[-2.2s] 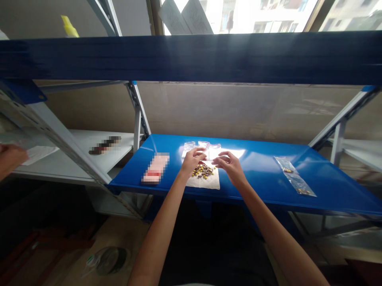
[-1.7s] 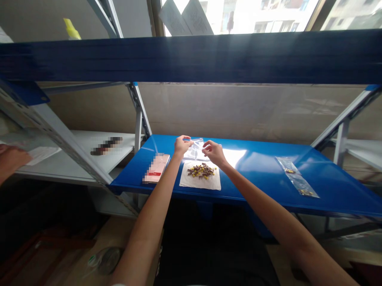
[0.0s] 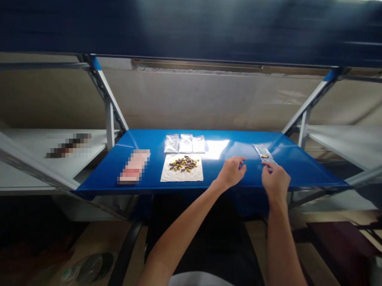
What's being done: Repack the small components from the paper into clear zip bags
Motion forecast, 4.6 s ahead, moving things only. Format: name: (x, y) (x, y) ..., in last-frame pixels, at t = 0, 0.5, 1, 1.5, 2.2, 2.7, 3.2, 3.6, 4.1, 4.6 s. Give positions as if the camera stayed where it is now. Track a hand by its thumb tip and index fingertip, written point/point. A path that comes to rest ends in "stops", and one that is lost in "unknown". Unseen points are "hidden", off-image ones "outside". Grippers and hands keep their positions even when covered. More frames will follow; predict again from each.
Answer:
clear zip bag: (270, 164) (272, 166) (240, 175) (218, 172) (213, 186) (194, 178) (195, 173) (195, 175) (196, 169) (190, 171)
left hand: (245, 165)/(248, 161) (262, 167)/(259, 160) (231, 171)/(233, 174) (225, 172)/(224, 175) (222, 181)/(205, 185) (203, 168)/(190, 175) (199, 165)/(199, 173) (192, 171)/(203, 169) (194, 167)/(195, 161) (187, 166)/(191, 164)
right hand: (266, 167)/(261, 162) (271, 171)/(270, 171) (245, 179)/(240, 179) (219, 169)/(221, 172) (218, 175)/(220, 183) (200, 172)/(203, 179) (204, 166)/(204, 172) (204, 168)/(205, 175) (206, 158)/(207, 157) (202, 168)/(203, 167)

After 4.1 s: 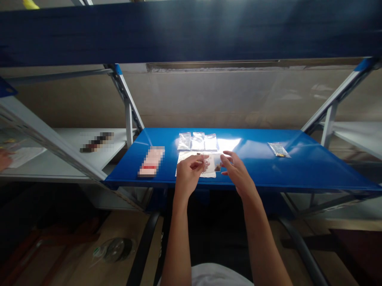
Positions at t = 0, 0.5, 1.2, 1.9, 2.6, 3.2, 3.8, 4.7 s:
clear zip bag: (214, 163) (208, 165) (204, 160) (206, 161) (208, 159) (210, 159) (213, 160) (212, 141)
left hand: (209, 163)/(210, 157) (201, 162)/(204, 160) (208, 169)/(201, 168) (208, 168)/(203, 170) (208, 169)/(204, 168) (208, 168)/(204, 165) (208, 156)/(208, 151) (211, 136)/(215, 131)
right hand: (220, 155)/(220, 154) (216, 164)/(217, 163) (208, 158)/(210, 163) (211, 157)/(205, 158) (214, 154)/(208, 154) (222, 152)/(221, 150) (219, 160)/(222, 155) (216, 144)/(214, 143)

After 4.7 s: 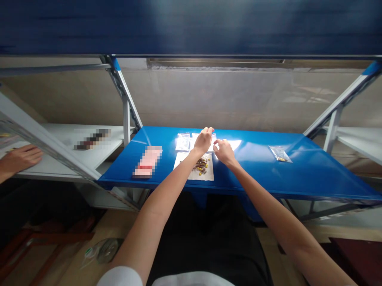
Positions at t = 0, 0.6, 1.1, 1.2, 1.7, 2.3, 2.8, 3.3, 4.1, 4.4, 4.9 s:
clear zip bag: (280, 154) (282, 153) (263, 154) (256, 153) (224, 178) (225, 180) (222, 181) (218, 177) (221, 174) (221, 175) (222, 178)
left hand: (210, 137)/(215, 132) (280, 165)/(278, 155) (261, 153)/(252, 150) (255, 154)/(247, 149) (222, 173)/(224, 171) (219, 182)/(218, 169) (214, 177)/(214, 167) (211, 166)/(209, 161) (229, 171)/(226, 169) (227, 169)/(225, 169) (224, 169)/(226, 167)
right hand: (215, 146)/(214, 144) (287, 159)/(285, 153) (269, 162)/(266, 160) (262, 161)/(260, 159) (233, 167)/(229, 169) (233, 175)/(229, 171) (232, 173)/(233, 177) (231, 177)/(232, 180) (217, 177)/(224, 178) (219, 179)/(222, 179) (222, 176)/(222, 180)

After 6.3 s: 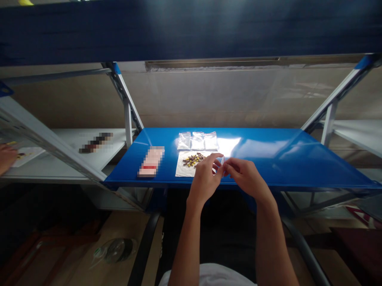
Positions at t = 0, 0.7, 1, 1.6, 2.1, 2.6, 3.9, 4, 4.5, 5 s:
clear zip bag: (223, 164) (223, 165) (221, 165) (211, 165) (206, 165) (193, 161) (196, 159) (198, 160) (201, 159) (193, 156)
left hand: (223, 167)/(226, 157) (219, 167)/(227, 165) (217, 161)/(217, 154) (210, 164)/(207, 156) (201, 163)/(203, 158) (192, 169)/(186, 157) (193, 171)/(192, 161) (194, 171)/(192, 161) (193, 158)/(194, 156) (188, 160)/(187, 151)
right hand: (225, 166)/(223, 171) (226, 164)/(230, 172) (225, 157)/(225, 160) (219, 163)/(218, 159) (213, 164)/(214, 163) (201, 156)/(200, 161) (205, 154)/(202, 153) (207, 154)/(205, 152) (211, 153)/(213, 151) (203, 151)/(199, 150)

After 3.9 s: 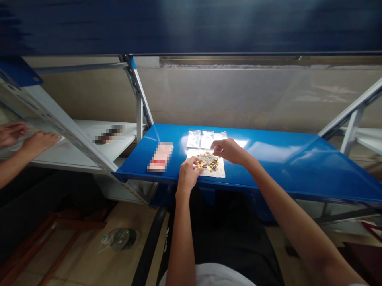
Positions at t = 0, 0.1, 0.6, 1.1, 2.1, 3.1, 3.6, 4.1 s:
clear zip bag: (206, 158) (207, 159) (211, 158) (203, 154) (205, 154) (218, 143) (220, 140) (218, 140)
left hand: (202, 169)/(201, 160) (202, 169)/(202, 160) (204, 157)/(204, 155) (198, 158)/(198, 149) (203, 155)/(204, 156) (217, 144)/(217, 140) (215, 130)/(220, 128) (210, 135)/(214, 133)
right hand: (216, 153)/(212, 152) (218, 154)/(216, 151) (223, 153)/(224, 151) (213, 150)/(209, 149) (208, 146)/(206, 141) (225, 150)/(226, 152) (226, 143)/(228, 137) (226, 143)/(226, 140)

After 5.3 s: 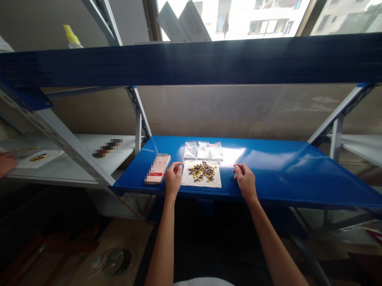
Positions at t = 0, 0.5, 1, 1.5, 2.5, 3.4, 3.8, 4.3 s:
clear zip bag: (215, 151) (215, 151) (215, 151) (215, 151) (220, 166) (210, 179) (207, 174) (206, 174)
left hand: (181, 166)/(183, 165) (181, 166)/(184, 165) (180, 166)/(183, 165) (185, 158)/(188, 156) (216, 159)/(213, 155) (213, 175)/(212, 164) (210, 177)/(208, 161) (213, 178)/(207, 164)
right hand: (235, 165)/(233, 167) (240, 164)/(240, 165) (238, 168)/(237, 167) (220, 158)/(225, 158) (230, 173)/(230, 172) (212, 172)/(218, 177) (207, 170)/(210, 179) (208, 172)/(210, 178)

